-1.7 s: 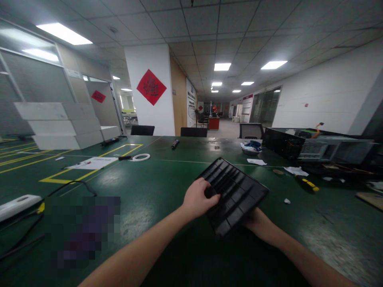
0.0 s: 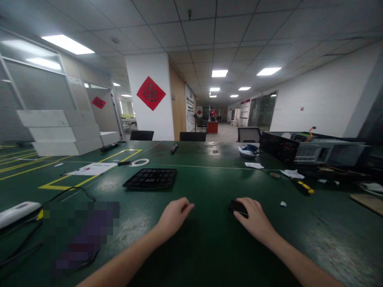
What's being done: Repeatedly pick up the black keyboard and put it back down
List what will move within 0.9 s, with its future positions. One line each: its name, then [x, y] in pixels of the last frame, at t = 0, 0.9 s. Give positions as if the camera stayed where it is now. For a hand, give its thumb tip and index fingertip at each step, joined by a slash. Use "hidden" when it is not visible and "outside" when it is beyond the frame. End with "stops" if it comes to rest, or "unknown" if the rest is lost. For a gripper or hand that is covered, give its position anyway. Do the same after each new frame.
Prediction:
black keyboard-like grid tray: [151, 179] [165, 174]
left hand: [192, 203]/[188, 210] [168, 178]/[161, 182]

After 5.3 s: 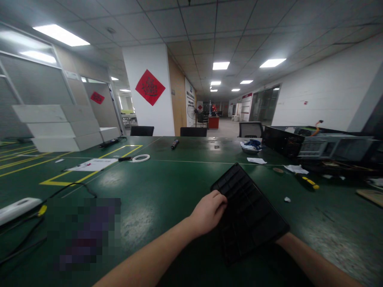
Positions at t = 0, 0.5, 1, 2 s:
black keyboard-like grid tray: [248, 212] [249, 212] [230, 192] [158, 175]
left hand: [224, 206]/[229, 207] [228, 207]/[224, 198] [217, 194]/[210, 190] [170, 213]/[187, 201]

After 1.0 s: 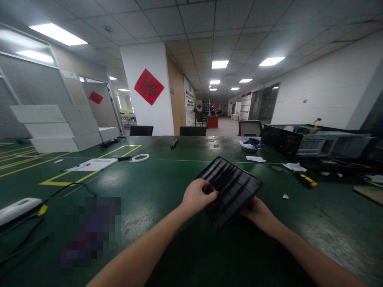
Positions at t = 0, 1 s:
black keyboard-like grid tray: [229, 190] [157, 174]
left hand: [215, 192]/[209, 189] [169, 211]/[186, 200]

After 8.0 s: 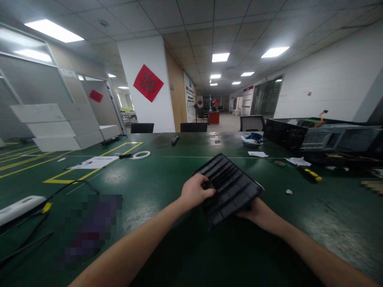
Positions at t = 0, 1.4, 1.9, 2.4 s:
black keyboard-like grid tray: [227, 188] [151, 170] [155, 170] hidden
left hand: [211, 189]/[206, 182] [173, 198]/[175, 200] [153, 168]/[148, 169] unknown

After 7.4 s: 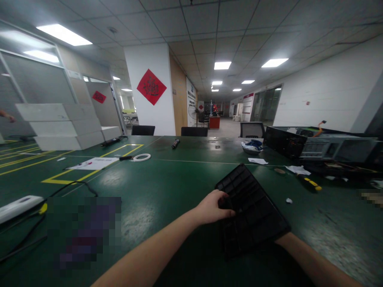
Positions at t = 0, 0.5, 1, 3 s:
black keyboard-like grid tray: [251, 211] [177, 164] [134, 174] [141, 176]
left hand: [234, 216]/[230, 200] [175, 167]/[168, 173] [140, 172]/[134, 175] [141, 177]/[133, 177]

